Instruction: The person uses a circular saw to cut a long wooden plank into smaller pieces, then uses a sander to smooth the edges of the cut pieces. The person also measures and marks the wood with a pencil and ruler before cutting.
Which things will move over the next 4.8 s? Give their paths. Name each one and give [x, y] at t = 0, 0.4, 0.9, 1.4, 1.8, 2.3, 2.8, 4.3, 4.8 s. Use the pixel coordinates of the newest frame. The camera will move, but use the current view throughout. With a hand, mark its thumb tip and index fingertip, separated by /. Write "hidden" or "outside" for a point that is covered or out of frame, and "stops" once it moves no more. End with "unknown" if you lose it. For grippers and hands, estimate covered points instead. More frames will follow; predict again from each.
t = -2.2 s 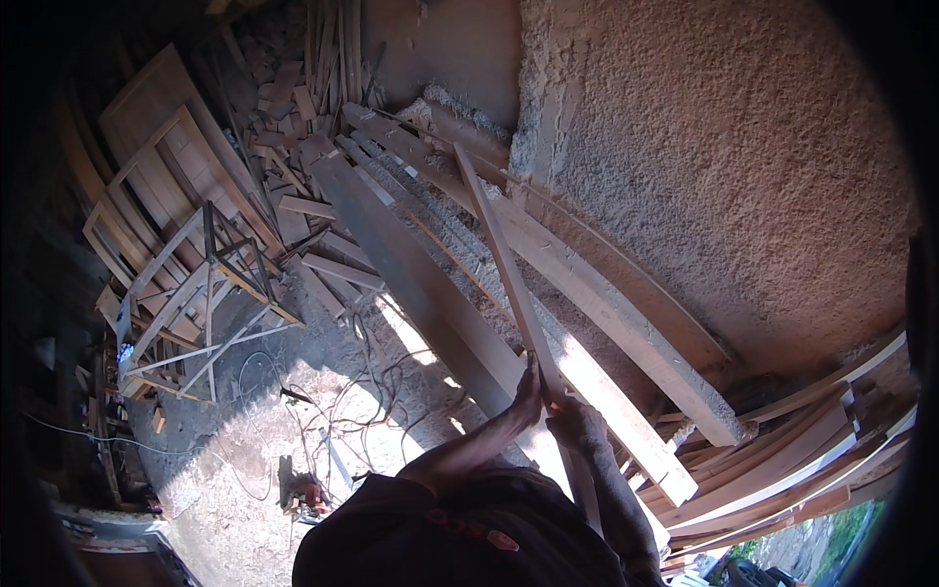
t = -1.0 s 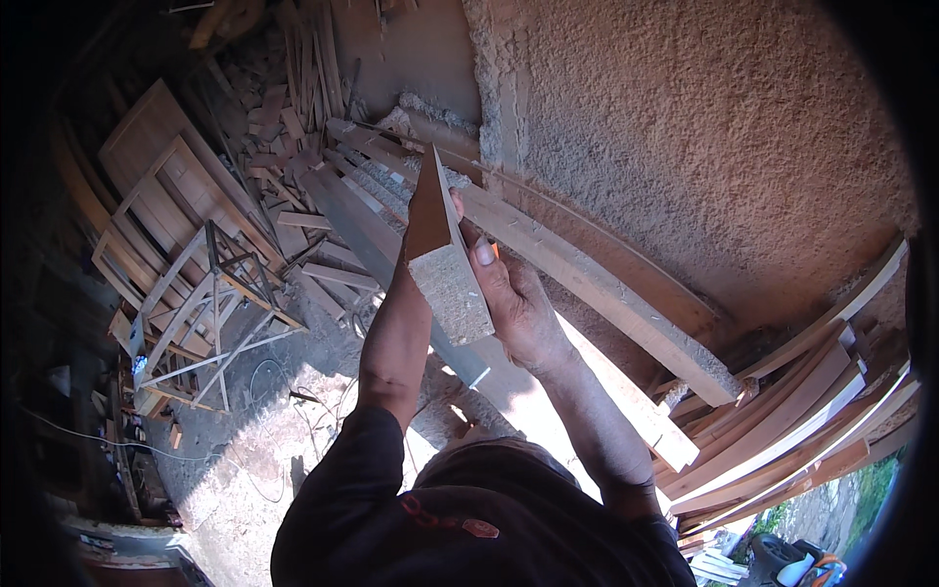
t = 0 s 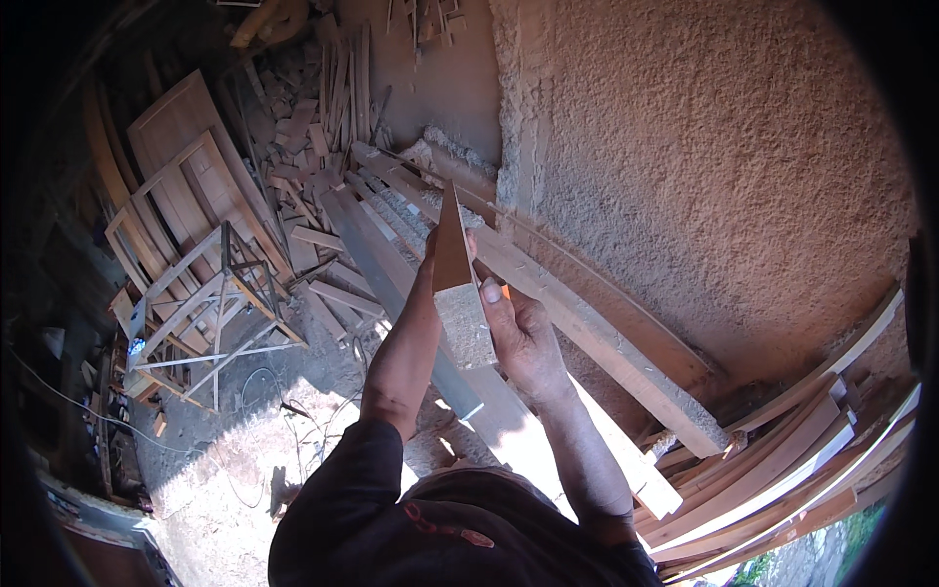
long planed wooden plank: [452, 249] [486, 284] [451, 294] [457, 277] [420, 245] [411, 242] [435, 236] [476, 355] [451, 354]
orange pencil: [505, 292] [577, 350] [523, 372] [443, 420] [410, 373] [402, 374] [412, 373] [533, 437] [521, 453]
left hand: [450, 211]/[472, 221] [463, 237]/[475, 250] [440, 272]/[440, 280] [426, 228]/[448, 231] [412, 212]/[433, 217] [404, 211]/[423, 217] [410, 197]/[429, 202] [457, 310]/[477, 325] [426, 329]/[466, 337]
right hand: [485, 289]/[486, 259] [546, 343]/[535, 310] [498, 387]/[493, 363] [497, 321]/[460, 328] [460, 268]/[407, 279] [452, 265]/[398, 277] [462, 268]/[409, 276] [522, 435]/[506, 442] [503, 447]/[493, 444]

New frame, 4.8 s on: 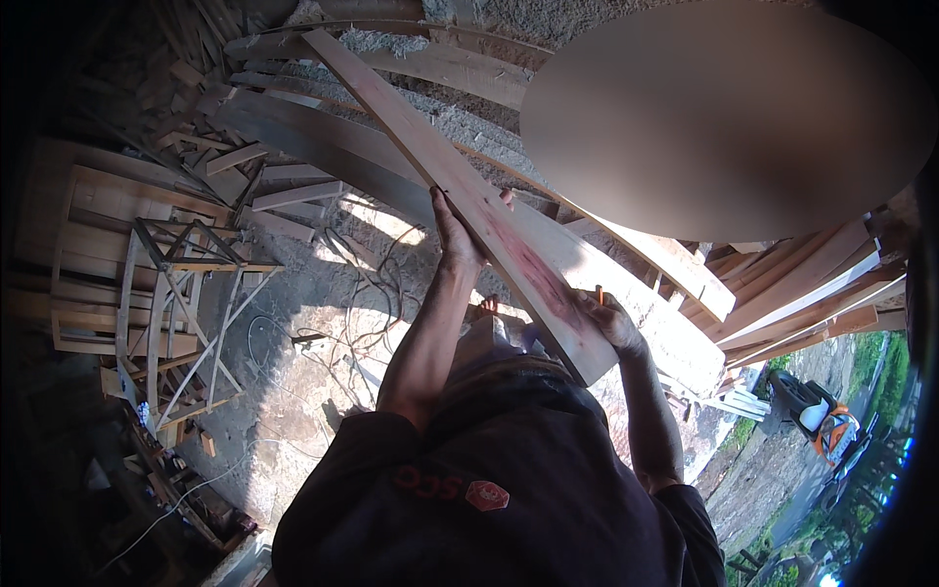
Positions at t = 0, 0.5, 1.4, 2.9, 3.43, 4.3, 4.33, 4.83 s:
long planed wooden plank: [472, 205] [473, 188] [428, 147] [357, 107] [400, 124] [474, 172] [470, 173] [394, 118]
orange pencil: [600, 296] [603, 286] [608, 322] [431, 353] [546, 247] [555, 283] [555, 284] [559, 297]
left hand: [427, 188]/[476, 176] [441, 184]/[474, 173] [381, 118]/[411, 118] [348, 64]/[348, 68] [368, 77]/[388, 72] [436, 141]/[456, 146] [431, 144]/[451, 147] [390, 118]/[384, 116]
right hand: [580, 296]/[562, 294] [588, 293]/[578, 282] [589, 322]/[584, 319] [422, 171]/[357, 229] [496, 209]/[469, 207] [599, 369]/[606, 326] [598, 372]/[605, 330] [583, 290]/[565, 267]

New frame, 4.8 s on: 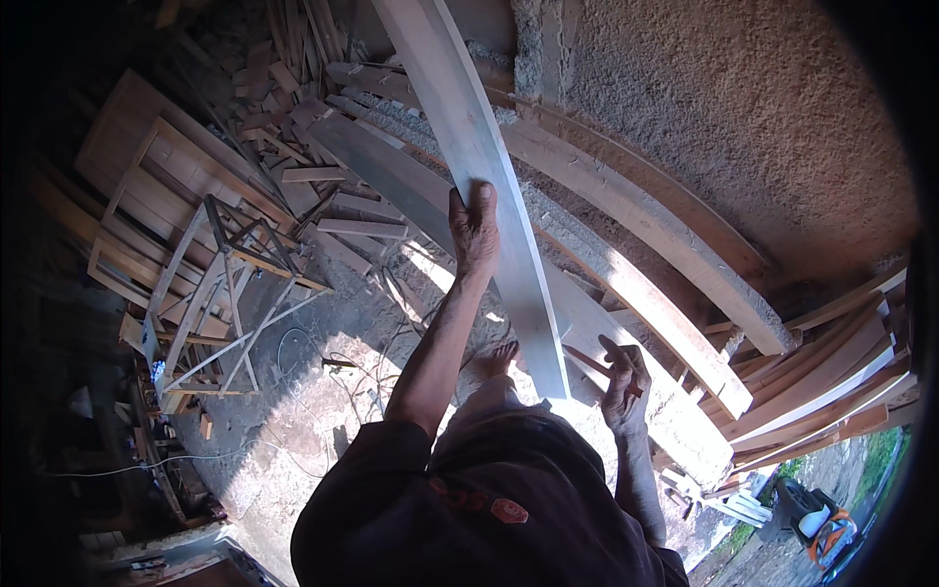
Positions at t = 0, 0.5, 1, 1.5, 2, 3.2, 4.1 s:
long planed wooden plank: [487, 183] [549, 185] [567, 187] [545, 282] [490, 272] [462, 235] [477, 251]
orange pencil: [594, 367] [549, 324] [620, 328] [697, 256] [607, 322] [528, 259] [575, 298]
left hand: [486, 184]/[477, 180] [548, 188]/[533, 181] [571, 200]/[549, 185] [558, 277]/[539, 267] [516, 263]/[509, 249] [444, 218]/[419, 227] [453, 211]/[417, 218]
right hand: [616, 362]/[604, 342] [550, 346]/[544, 319] [596, 357]/[592, 337] [648, 327]/[678, 269] [567, 373]/[585, 335] [506, 309]/[523, 262] [551, 348]/[563, 302]

